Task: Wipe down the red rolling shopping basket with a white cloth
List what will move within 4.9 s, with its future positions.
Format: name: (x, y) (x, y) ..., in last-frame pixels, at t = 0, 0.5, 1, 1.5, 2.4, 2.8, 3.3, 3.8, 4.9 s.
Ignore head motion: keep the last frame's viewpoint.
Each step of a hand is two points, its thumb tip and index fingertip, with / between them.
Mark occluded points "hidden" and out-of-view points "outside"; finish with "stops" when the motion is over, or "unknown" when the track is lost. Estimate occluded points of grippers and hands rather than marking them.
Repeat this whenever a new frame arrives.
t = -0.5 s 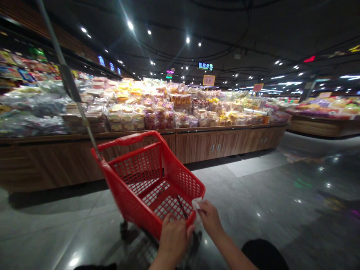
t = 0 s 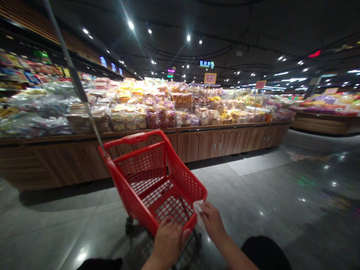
white cloth: (199, 207) (200, 213) (200, 214) (213, 199) (201, 201) (198, 197) (193, 193) (191, 192) (185, 207)
left hand: (186, 228)/(181, 234) (179, 233)/(175, 241) (173, 234)/(168, 241) (169, 234)/(165, 242) (185, 222)/(183, 229) (182, 227)/(180, 234) (178, 229)/(177, 236) (175, 236)/(174, 243) (186, 234)/(179, 233)
right hand: (202, 212)/(194, 209) (204, 216)/(196, 211) (204, 215)/(196, 209) (217, 201)/(211, 194) (203, 204)/(197, 200) (202, 203)/(195, 197) (199, 199)/(190, 195) (197, 198)/(188, 196) (188, 210)/(180, 209)

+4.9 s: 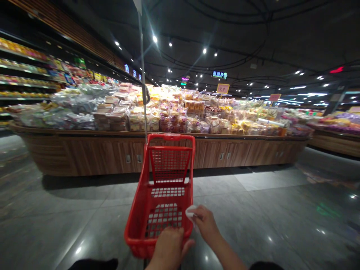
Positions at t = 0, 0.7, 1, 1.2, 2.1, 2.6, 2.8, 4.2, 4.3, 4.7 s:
white cloth: (191, 212) (190, 194) (186, 212) (194, 198) (186, 208) (191, 197) (190, 196) (188, 198) (187, 199) (186, 200)
left hand: (190, 240)/(183, 239) (179, 247)/(174, 255) (176, 248)/(170, 252) (176, 249)/(169, 254) (168, 254)/(162, 256) (179, 226)/(177, 227) (178, 226)/(176, 226) (163, 239)/(163, 241) (161, 240)/(162, 241) (157, 241)/(157, 242)
right hand: (193, 215)/(186, 213) (192, 196)/(186, 194) (187, 220)/(180, 215) (197, 205)/(190, 197) (187, 214)/(180, 206) (196, 198)/(189, 193) (193, 197)/(187, 191) (191, 201)/(183, 195) stops

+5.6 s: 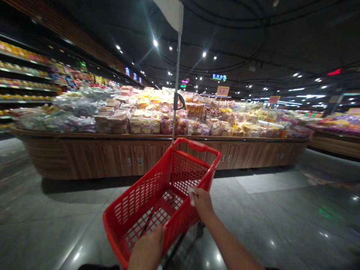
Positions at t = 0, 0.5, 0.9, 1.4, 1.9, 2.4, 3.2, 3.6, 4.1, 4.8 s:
white cloth: (191, 195) (198, 189) (201, 186) (198, 191) (187, 198) (203, 181) (210, 176) (207, 182) (205, 187) (218, 187)
left hand: (161, 230)/(161, 233) (154, 232)/(155, 234) (149, 231)/(152, 232) (147, 231)/(149, 233) (176, 205)/(173, 204) (178, 199)/(175, 203) (172, 199)/(169, 202) (165, 200)/(163, 202) (177, 194)/(174, 193) (192, 189)/(187, 194)
right hand: (194, 196)/(188, 192) (200, 189)/(195, 184) (203, 186)/(199, 181) (201, 190)/(196, 185) (195, 197)/(187, 189) (206, 186)/(198, 178) (215, 180)/(207, 174) (214, 188)/(204, 179) (209, 198)/(203, 185) (219, 192)/(214, 187)

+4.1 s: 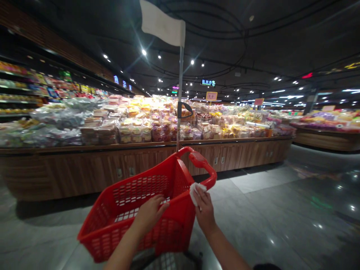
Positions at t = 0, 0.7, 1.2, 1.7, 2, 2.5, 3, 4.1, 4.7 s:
red rolling shopping basket: (153, 206) (153, 208) (151, 207) (150, 207) (151, 207) (148, 206) (146, 205) (145, 203) (145, 200)
white cloth: (196, 192) (209, 190) (209, 189) (212, 195) (215, 179) (210, 176) (201, 176) (201, 188) (200, 190)
left hand: (168, 201)/(167, 201) (184, 195)/(180, 201) (180, 196)/(176, 203) (173, 200)/(169, 207) (172, 202)/(167, 208) (186, 202)/(179, 206) (187, 203)/(179, 207) (187, 201)/(179, 205) (179, 205)/(174, 207)
right hand: (201, 202)/(193, 190) (210, 195)/(205, 190) (211, 194)/(207, 188) (214, 190)/(212, 191) (214, 177)/(212, 178) (209, 177)/(207, 176) (205, 176)/(203, 180) (203, 187)/(203, 190) (211, 199)/(196, 190)

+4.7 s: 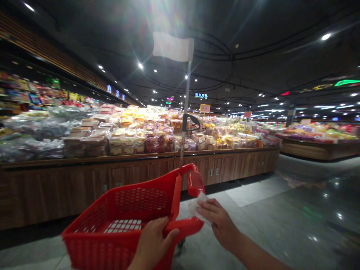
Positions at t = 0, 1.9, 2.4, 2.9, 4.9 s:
red rolling shopping basket: (138, 224) (146, 221) (147, 219) (150, 220) (152, 222)
white cloth: (200, 207) (180, 192) (188, 182) hidden (201, 193)
left hand: (177, 227)/(170, 229) (185, 227)/(179, 227) (181, 229)/(176, 224) (184, 226)/(177, 223) (180, 230)/(175, 226)
right hand: (211, 217)/(195, 207) (186, 188)/(180, 194) (197, 181)/(193, 186) unknown

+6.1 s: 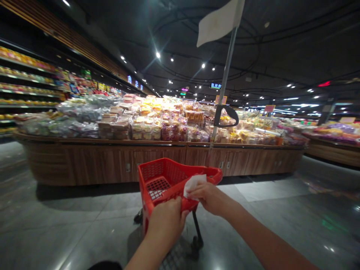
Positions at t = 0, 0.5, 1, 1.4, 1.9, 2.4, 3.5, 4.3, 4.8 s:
white cloth: (194, 184) (193, 186) (205, 169) (211, 171) (212, 176) (201, 187) (203, 177) (208, 188) (212, 175)
left hand: (185, 210)/(182, 205) (184, 207)/(181, 201) (181, 206)/(178, 199) (180, 205)/(177, 196) (172, 205)/(171, 193) (196, 188)/(183, 177) (185, 193)/(175, 181) stops
right hand: (195, 194)/(183, 198) (197, 196)/(186, 196) (201, 176)/(196, 178) (210, 179)/(201, 175) (211, 184)/(204, 176) (202, 196)/(197, 190) (199, 183)/(195, 185) (205, 198)/(200, 199) (215, 177)/(212, 175)

